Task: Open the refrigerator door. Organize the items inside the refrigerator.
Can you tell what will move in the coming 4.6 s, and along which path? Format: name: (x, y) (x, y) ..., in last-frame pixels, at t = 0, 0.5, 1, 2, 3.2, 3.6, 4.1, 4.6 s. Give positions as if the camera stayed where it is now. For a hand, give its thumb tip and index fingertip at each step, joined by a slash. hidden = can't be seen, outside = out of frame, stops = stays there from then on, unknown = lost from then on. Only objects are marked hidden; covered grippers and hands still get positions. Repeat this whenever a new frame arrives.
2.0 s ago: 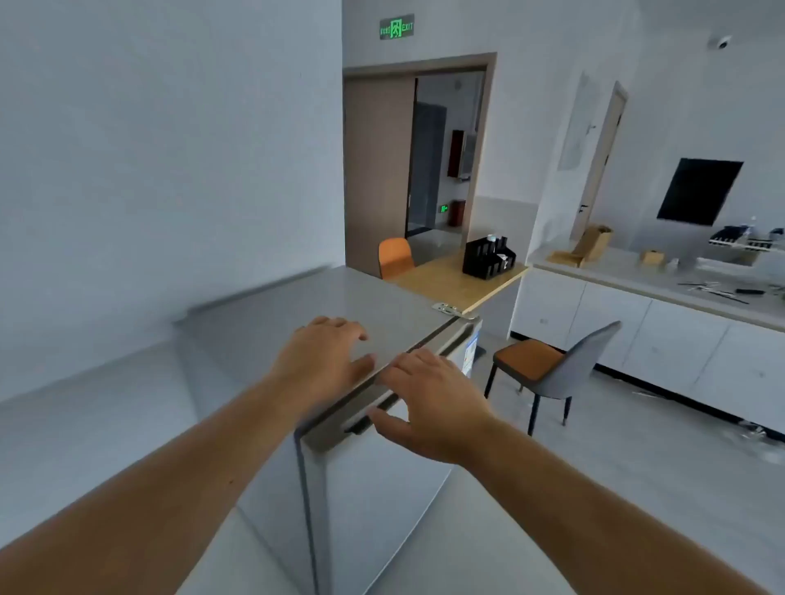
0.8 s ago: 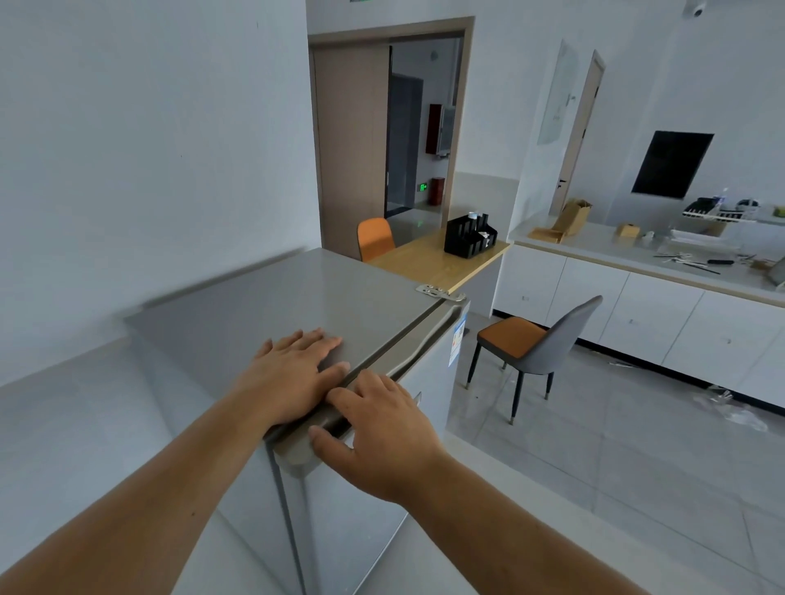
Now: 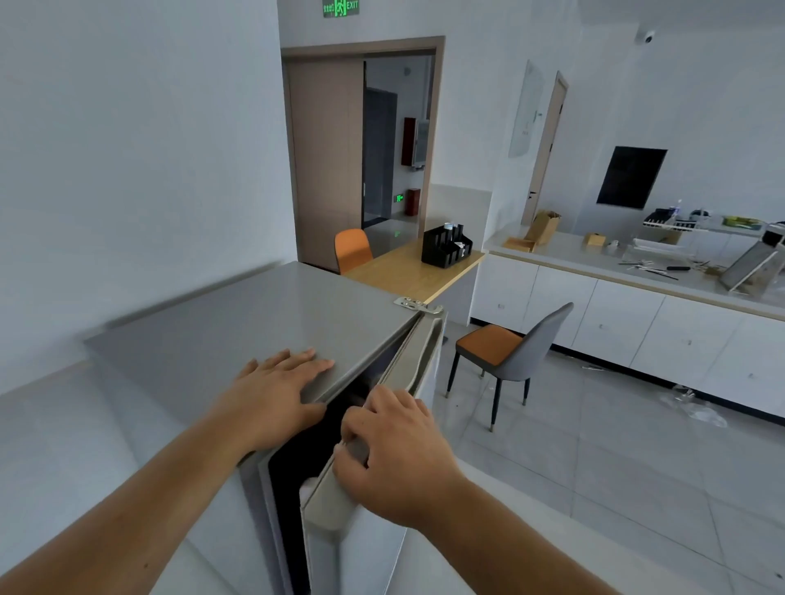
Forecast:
mini fridge door: (378, 472) (438, 485) (495, 483) (535, 452) (444, 392) stops
left hand: (328, 401)/(328, 352) (321, 410)/(333, 346) (335, 408)/(337, 346) (328, 407)/(335, 347) (405, 481)/(395, 470) (373, 471)/(364, 460) (367, 451)/(363, 449) (367, 442)/(354, 444)
right hand: (337, 444)/(348, 445) (420, 434)/(425, 390) (499, 431)/(503, 411) (601, 400)/(573, 364) (470, 451)/(459, 426) (391, 447)/(394, 433) (365, 423)/(373, 413) (374, 428)/(376, 433)

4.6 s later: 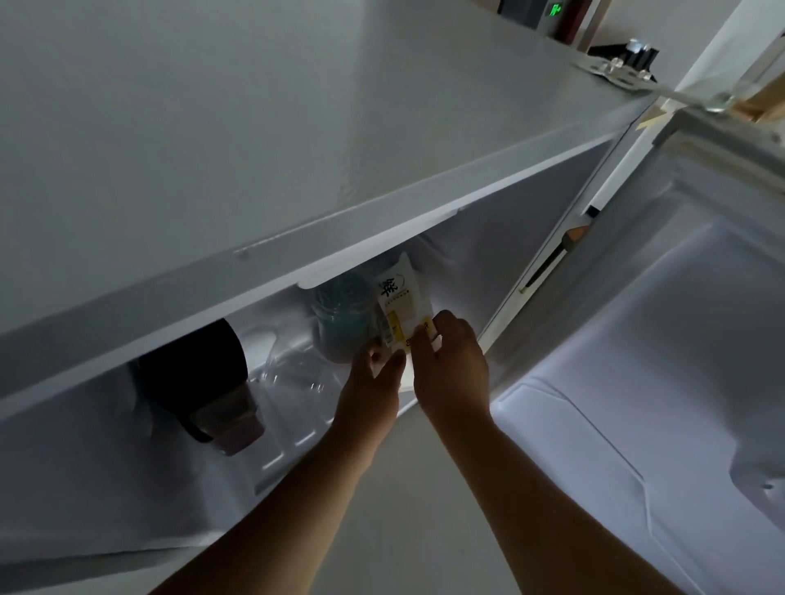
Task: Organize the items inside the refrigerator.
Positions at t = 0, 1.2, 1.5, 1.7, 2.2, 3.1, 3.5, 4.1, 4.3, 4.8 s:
clear plastic cup: (342, 302) (342, 302) (346, 297) (346, 300) (349, 299) (373, 397) (348, 390) (346, 392) (345, 393) (370, 399)
clear plastic cup: (294, 374) (294, 374) (294, 374) (294, 374) (294, 374) (294, 374) (294, 374) (284, 363) (302, 367) (362, 383)
left hand: (404, 349)/(385, 340) (322, 325)/(316, 325) (313, 285)/(305, 284) (318, 291)/(309, 288) (324, 295)/(317, 291) (355, 388)/(338, 386) (316, 397)/(310, 395) (291, 365)/(288, 375) (301, 364)/(289, 373) (352, 386)/(354, 388)
right hand: (422, 332)/(424, 342) (397, 302)/(396, 288) (374, 287)/(371, 277) (373, 293)/(368, 280) (385, 291)/(385, 279) (388, 392)/(395, 374) (343, 389)/(347, 359) (301, 387)/(308, 341) (324, 404)/(337, 350) (363, 380)/(374, 334)

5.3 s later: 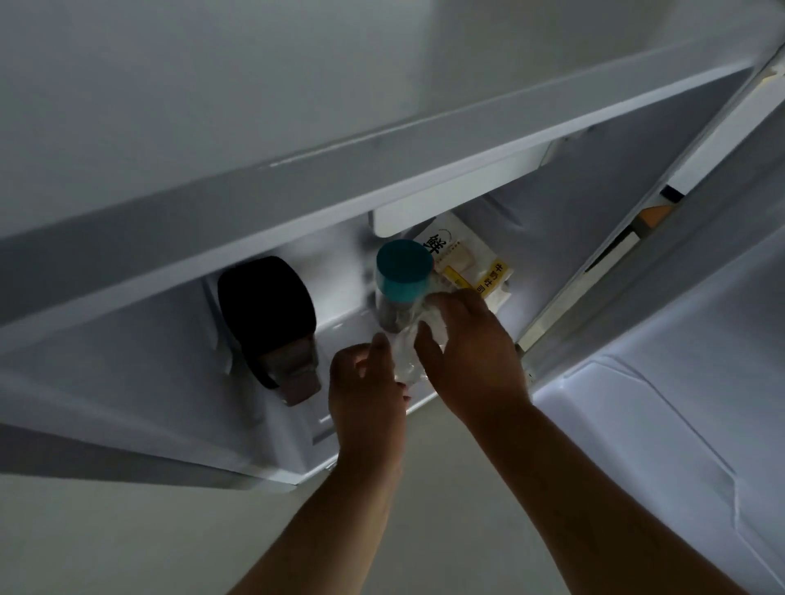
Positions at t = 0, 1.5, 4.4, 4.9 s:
dark brown plastic container: (269, 313) (345, 314) (364, 313) (364, 313)
dark brown plastic container: (294, 378) (294, 378) (299, 340) (303, 334)
right hand: (419, 326)/(427, 302) (372, 313)/(377, 335) (326, 385)/(296, 348) (325, 375)/(292, 333)

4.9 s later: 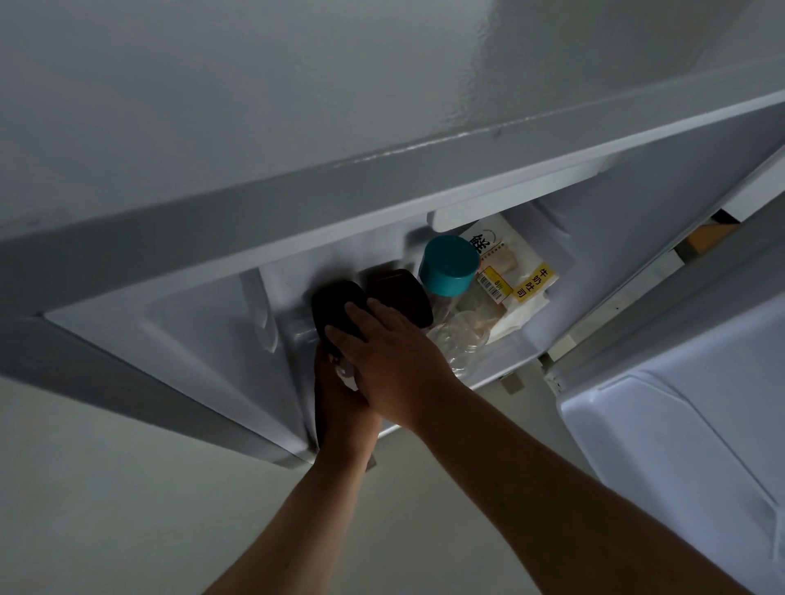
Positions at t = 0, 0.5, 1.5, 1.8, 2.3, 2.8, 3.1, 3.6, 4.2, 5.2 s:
clear plastic cup: (456, 346) (456, 346) (470, 346) (471, 360) (492, 502) outside outside (196, 555) (201, 470) (219, 478)
clear plastic cup: (459, 336) (459, 336) (469, 335) (470, 347) (491, 484) outside outside (201, 543) (204, 461) (218, 470)
dark brown plastic container: (340, 321) (344, 326) (343, 338) stops
right hand: (357, 363)/(329, 320) (371, 355)/(359, 311) (470, 326)/(473, 334) (479, 335)/(480, 345) (501, 424)/(495, 431) (432, 542)/(439, 535) (353, 551)/(374, 534) (250, 507)/(280, 503) (229, 457)/(271, 449) (314, 519)/(348, 503)

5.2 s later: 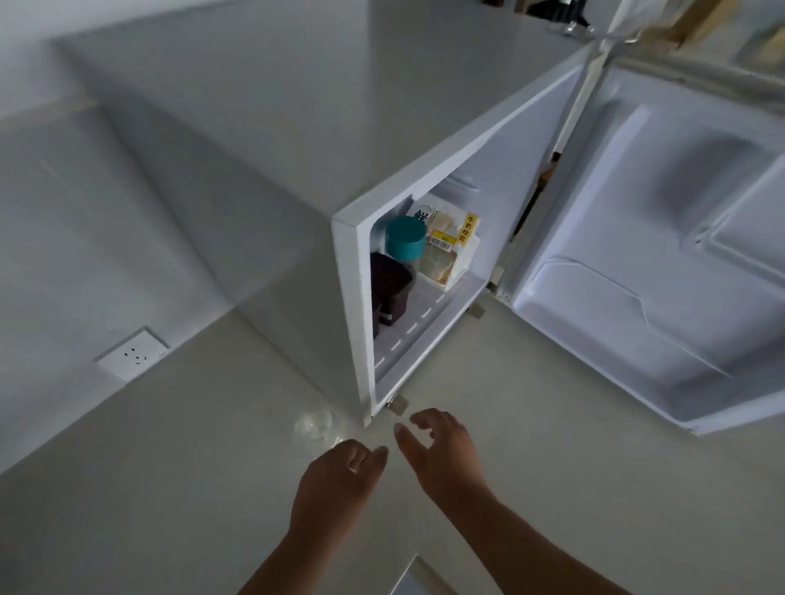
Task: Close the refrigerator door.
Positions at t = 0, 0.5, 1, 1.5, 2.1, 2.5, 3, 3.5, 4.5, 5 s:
mini fridge door: (662, 239) (662, 239) (639, 291) (621, 289) (604, 312) (572, 304) (484, 287) (456, 277) (442, 279) (443, 286)
left hand: (380, 448)/(364, 478) (613, 297)/(577, 230) (509, 151)/(456, 52) (463, 160)/(459, 61) (470, 145)/(455, 66) (455, 94)/(443, 73) (451, 97)/(444, 72) (467, 100)/(446, 75) (471, 108)/(448, 77) (472, 109)/(449, 76)
right hand: (396, 425)/(409, 418) (626, 311)/(632, 281) outside outside outside outside (672, 325)/(625, 202) (476, 267)/(475, 184) (438, 234)/(455, 207) (441, 237)/(459, 209)

